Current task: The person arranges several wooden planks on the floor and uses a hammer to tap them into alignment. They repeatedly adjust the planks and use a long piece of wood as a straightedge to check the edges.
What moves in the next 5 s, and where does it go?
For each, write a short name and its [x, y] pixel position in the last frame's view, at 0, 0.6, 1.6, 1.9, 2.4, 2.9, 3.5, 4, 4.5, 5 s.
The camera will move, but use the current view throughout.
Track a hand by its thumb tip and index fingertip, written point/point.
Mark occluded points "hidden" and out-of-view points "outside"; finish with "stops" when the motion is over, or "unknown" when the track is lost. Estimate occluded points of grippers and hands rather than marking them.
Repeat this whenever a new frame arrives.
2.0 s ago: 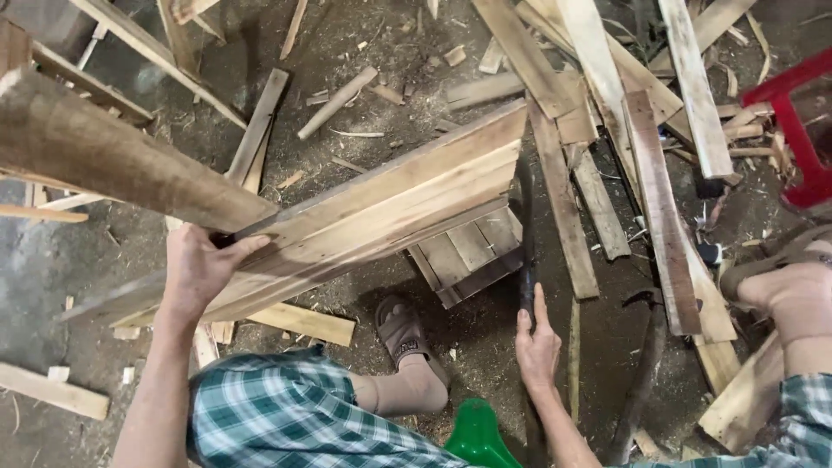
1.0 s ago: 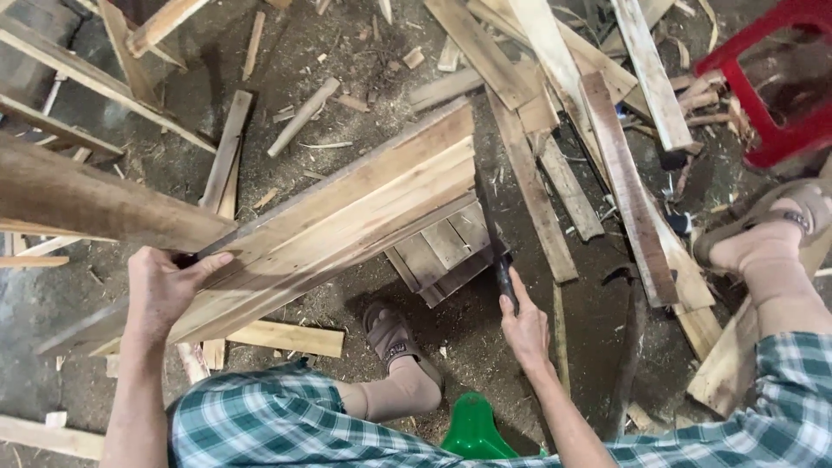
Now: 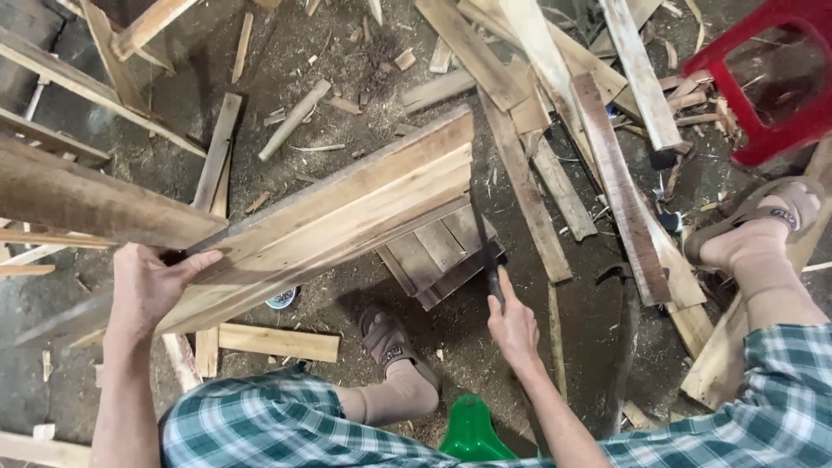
slatted wooden panel: [299, 237] [300, 234] [298, 233] [284, 229] [334, 219] [338, 220] [347, 225] [377, 219] [374, 218] [365, 231]
curved black machete: [484, 234] [497, 211] [477, 231] [537, 203] [522, 179] stops
grey-brown wooden slat: [331, 261] [332, 259] [330, 260] [330, 268] [388, 287] [393, 289] [393, 289] [415, 288] [409, 287] [379, 293]
left hand: [215, 255]/[189, 269] [217, 256]/[197, 252] [209, 255]/[192, 248] [197, 244]/[183, 254] [201, 252]/[189, 248] [201, 253]/[194, 249] [220, 246]/[214, 241] [316, 187]/[303, 169] [346, 167]/[325, 156] [453, 207]/[442, 180]
right hand: [495, 303]/[503, 268] [502, 292]/[515, 249] [491, 299]/[499, 264] [533, 276]/[548, 243] [532, 216]/[530, 205] [541, 218]/[538, 216] [535, 224]/[533, 218] [553, 237]/[554, 238] [546, 248]/[547, 251] [533, 215]/[542, 215]

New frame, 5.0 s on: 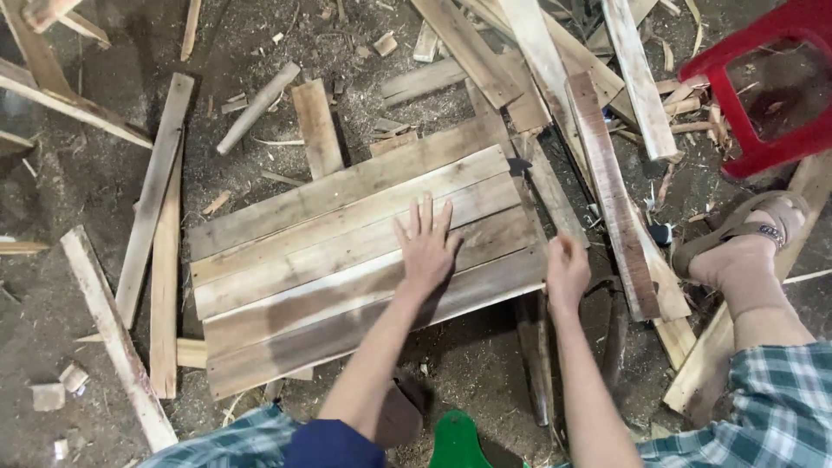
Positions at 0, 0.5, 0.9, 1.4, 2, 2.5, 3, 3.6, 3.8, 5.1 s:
long reddish-brown plank with pale edge: [614, 195] [614, 195] [614, 195] [616, 192] [534, 209] [528, 206] [528, 203] [529, 203] [528, 203] [548, 198]
left hand: [462, 231]/[451, 200] [472, 254]/[462, 220] [475, 258]/[468, 225] [473, 256]/[466, 223] [468, 256]/[461, 220] stops
right hand: [548, 241]/[555, 239] [522, 209]/[521, 215] [548, 223]/[550, 222] [630, 280]/[650, 259] [556, 287]/[556, 273] [552, 285]/[552, 269] [552, 284]/[551, 268] [551, 284]/[551, 268] [552, 284]/[551, 268] [563, 282]/[563, 264]

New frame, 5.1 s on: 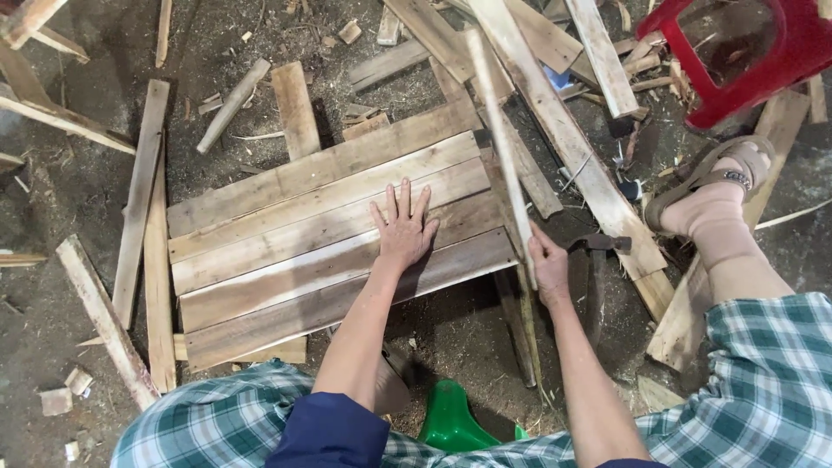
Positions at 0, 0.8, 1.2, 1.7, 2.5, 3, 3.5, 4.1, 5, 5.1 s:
slatted wooden panel: [335, 231] [335, 231] [335, 231] [342, 224] [349, 223] [349, 220] [345, 231] [341, 228] [355, 221] [355, 221]
grey-brown wooden slat: [351, 299] [351, 299] [351, 299] [360, 292] [364, 294] [374, 291] [367, 302] [355, 301] [369, 289] [369, 289]
left hand: [437, 222]/[427, 189] [446, 231]/[426, 188] [445, 231]/[429, 192] [430, 240]/[422, 210] [276, 236]/[254, 226] [185, 328]/[168, 307] [192, 321]/[196, 328] [307, 257]/[295, 242] [471, 203]/[461, 172] [469, 210]/[458, 180]
right hand: [529, 242]/[528, 226] [496, 247]/[504, 245] [502, 243]/[505, 243] [507, 223]/[524, 222] [517, 222]/[520, 226] [515, 205]/[520, 204] [507, 234]/[509, 224] [495, 242]/[495, 232] [499, 241]/[503, 240] [496, 232]/[500, 229]

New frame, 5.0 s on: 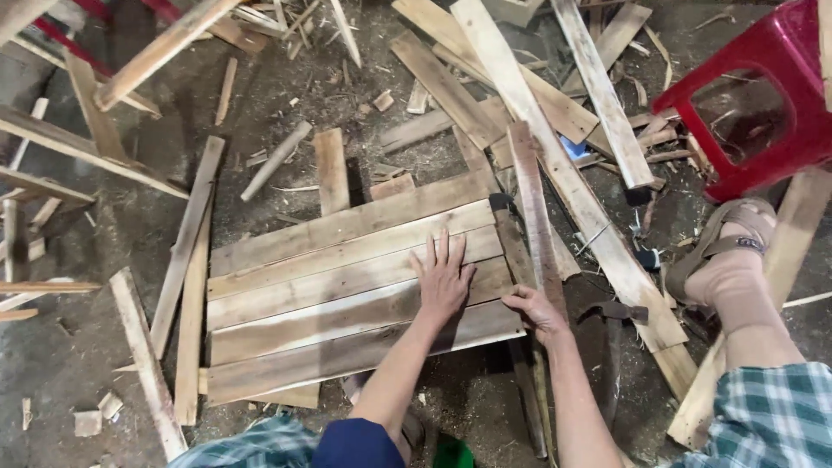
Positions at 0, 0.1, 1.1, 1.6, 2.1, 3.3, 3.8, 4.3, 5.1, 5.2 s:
long reddish-brown plank with pale edge: [537, 224] [537, 224] [538, 232] [499, 222] [498, 218] stops
right hand: [505, 301]/[509, 299] [501, 293]/[507, 288] [537, 281]/[547, 266] [512, 268]/[513, 247] stops

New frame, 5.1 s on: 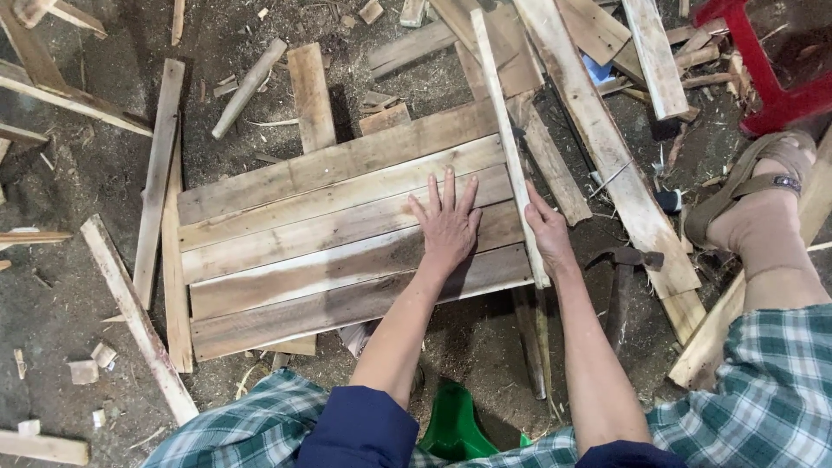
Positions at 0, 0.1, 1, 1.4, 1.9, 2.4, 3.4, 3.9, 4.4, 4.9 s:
long reddish-brown plank with pale edge: [511, 151] [510, 151] [511, 149] [511, 149] [505, 152] [503, 150] [501, 149] [501, 150] [423, 69] [423, 69]
grey-brown wooden slat: [363, 303] [363, 303] [363, 303] [363, 303] [363, 303] [363, 303] [363, 303] [363, 303] [363, 303] [341, 294]
left hand: [478, 210]/[475, 179] [479, 211]/[475, 179] [495, 245]/[477, 179] [501, 236]/[493, 198] [524, 291]/[520, 248] [489, 290]/[514, 248] [474, 295]/[485, 252] [468, 281]/[484, 242] [482, 261]/[476, 229] [429, 217]/[404, 175]
right hand: [526, 209]/[527, 186] [525, 209]/[527, 186] [527, 208]/[529, 185] [527, 205]/[529, 182] [530, 203]/[532, 179] [530, 198]/[532, 176] [534, 192]/[537, 169] [543, 198]/[544, 173] [557, 199]/[555, 183] [514, 239]/[529, 231]

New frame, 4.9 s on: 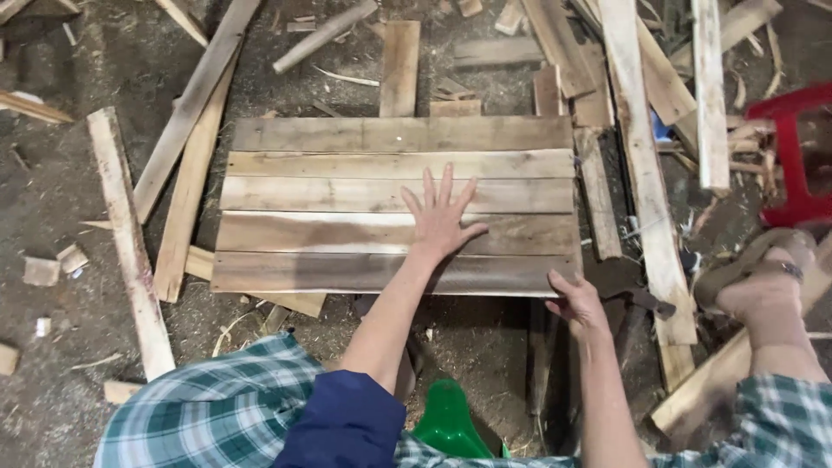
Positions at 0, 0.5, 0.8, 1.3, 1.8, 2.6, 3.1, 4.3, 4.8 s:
slatted wooden panel: [398, 199] [417, 200] [413, 201] [391, 198] [427, 187] stops
grey-brown wooden slat: [393, 274] [421, 275] [421, 275] [434, 276] [452, 306] [330, 274] [261, 175] [415, 264] [417, 276]
left hand: [488, 227]/[474, 181] [478, 214]/[467, 176] [475, 213]/[463, 174] [467, 214]/[457, 175] [354, 194]/[351, 188] [263, 274]/[290, 256] [268, 230]/[291, 202] [444, 238]/[443, 245] [462, 248]/[462, 230]
right hand: [549, 272]/[559, 269] [576, 257]/[585, 252] [575, 251]/[587, 246] [570, 245]/[588, 238] [624, 260]/[626, 245] [616, 285]/[608, 268] [535, 318]/[524, 287] [669, 234]/[665, 209] [598, 250]/[611, 230]

